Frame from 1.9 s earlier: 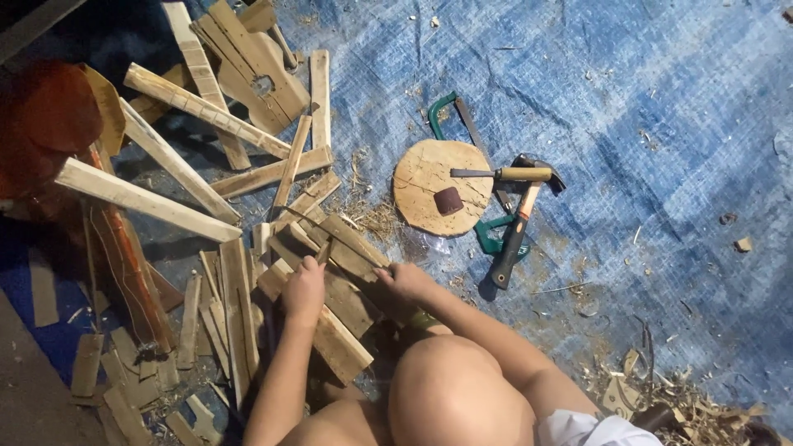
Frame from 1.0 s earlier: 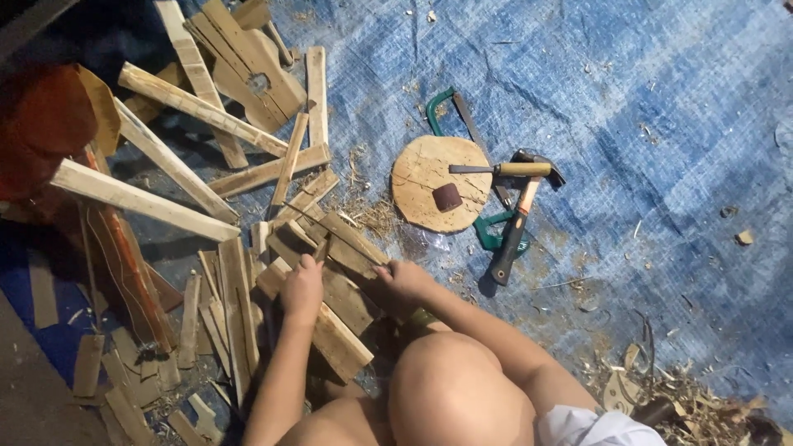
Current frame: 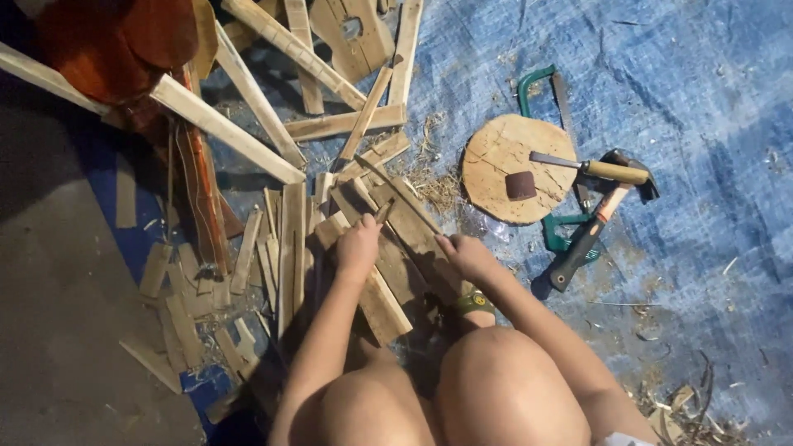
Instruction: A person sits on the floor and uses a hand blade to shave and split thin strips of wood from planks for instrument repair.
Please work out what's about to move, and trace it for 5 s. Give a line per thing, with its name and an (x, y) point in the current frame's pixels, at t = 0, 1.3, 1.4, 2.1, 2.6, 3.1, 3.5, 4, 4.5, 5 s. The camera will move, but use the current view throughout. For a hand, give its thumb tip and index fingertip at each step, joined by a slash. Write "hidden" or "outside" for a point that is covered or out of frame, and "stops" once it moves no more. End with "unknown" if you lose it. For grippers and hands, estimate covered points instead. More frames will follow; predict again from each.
curved billhook blade: (414, 211) (407, 213) (408, 214) (404, 199) (403, 200) (410, 194) (407, 209) (407, 214) (409, 207) (405, 208)
right hand: (439, 236)/(448, 252) (428, 238)/(436, 251) (425, 238)/(437, 255) (424, 222)/(431, 234) (427, 227)/(435, 237) (430, 222)/(440, 243) (431, 235)/(443, 252) (428, 235)/(437, 260) (432, 234)/(439, 254) (424, 237)/(436, 255)

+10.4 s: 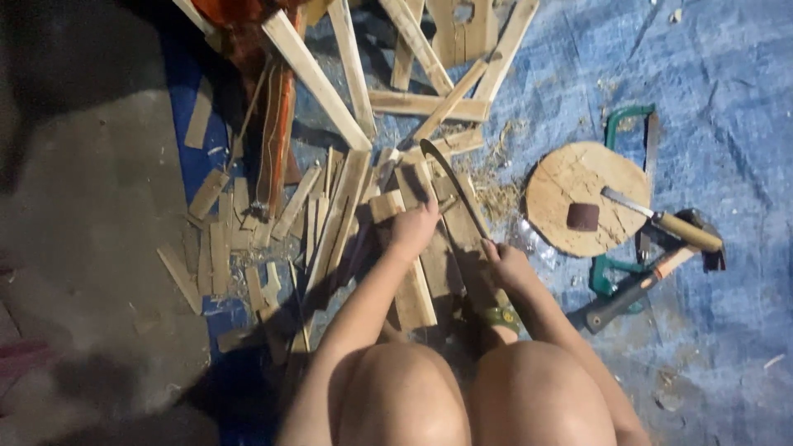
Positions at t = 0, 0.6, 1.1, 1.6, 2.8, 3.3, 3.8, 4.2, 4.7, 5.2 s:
curved billhook blade: (470, 211) (475, 195) (468, 196) (466, 198) (476, 212) (468, 210) (470, 204) (500, 172) (482, 178) (488, 173)
right hand: (482, 244)/(490, 262) (488, 232)/(488, 251) (486, 230)/(487, 251) (486, 230)/(489, 253) (484, 238)/(487, 255) (480, 243)/(486, 257) (484, 239)/(488, 253) (505, 221)/(500, 243) stops

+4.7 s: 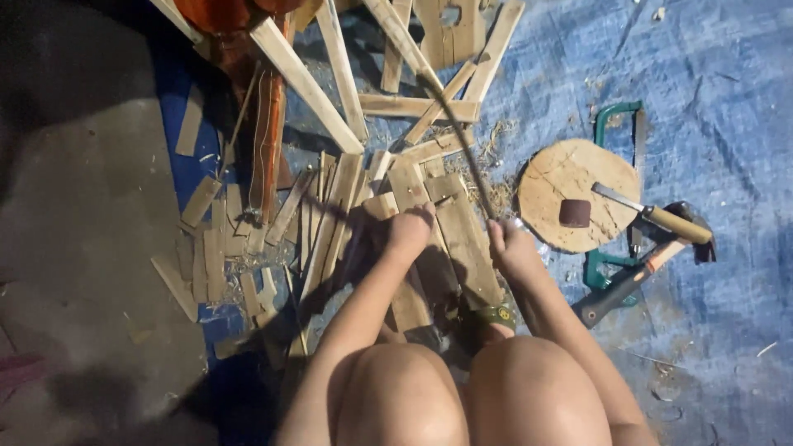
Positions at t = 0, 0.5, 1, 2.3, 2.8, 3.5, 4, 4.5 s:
curved billhook blade: (478, 180) (484, 174) (482, 181) (469, 207) (473, 213) stops
right hand: (493, 220)/(493, 239) (499, 220)/(493, 242) (494, 223)/(492, 241) (482, 239)/(488, 258) (487, 243)/(495, 262) (488, 242)/(495, 266) (484, 250)/(491, 274) (484, 246)/(493, 266)

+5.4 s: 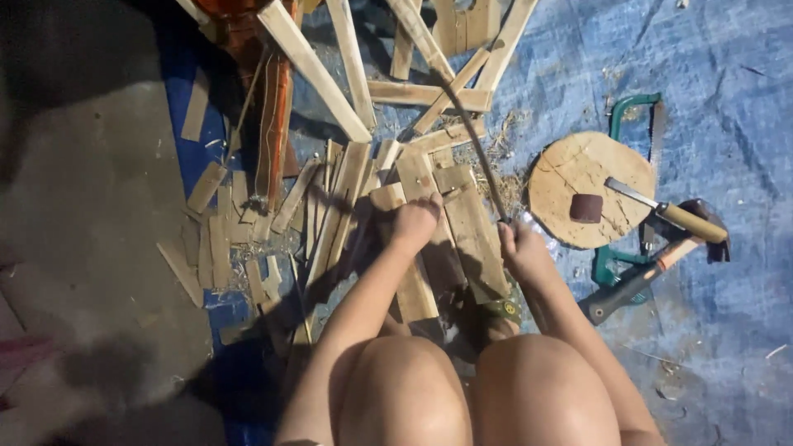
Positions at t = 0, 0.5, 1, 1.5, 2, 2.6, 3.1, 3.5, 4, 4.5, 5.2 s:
curved billhook blade: (489, 180) (501, 173) (501, 175) (479, 210) (513, 200) (516, 211) (503, 219) (502, 218) (505, 222) (502, 238) (502, 238)
short flat wood piece: (447, 195) (449, 193) (447, 193) (449, 196) (448, 194) (423, 198) stops
long plank with dark slit: (341, 207) (341, 207) (341, 207) (341, 207) (341, 207) (341, 207) (341, 207) (337, 205) (321, 214) (387, 198) (417, 188)
left hand: (436, 207)/(431, 203) (435, 200)/(432, 201) (435, 205)/(432, 201) (433, 204)/(431, 204) (437, 212)/(425, 195) (327, 197)/(302, 191) (335, 267)/(305, 250) (321, 268)/(303, 250) (308, 260)/(306, 273) (352, 263)/(346, 264) (376, 258)/(375, 260)
right hand: (502, 228)/(505, 244) (506, 223)/(512, 239) (506, 223)/(505, 238) (488, 242)/(492, 257) (516, 234)/(509, 255) (522, 247)/(522, 260) (502, 259)/(521, 254) (506, 261)/(525, 256) (523, 239)/(536, 250) (558, 218)/(568, 212) (561, 218)/(574, 216)

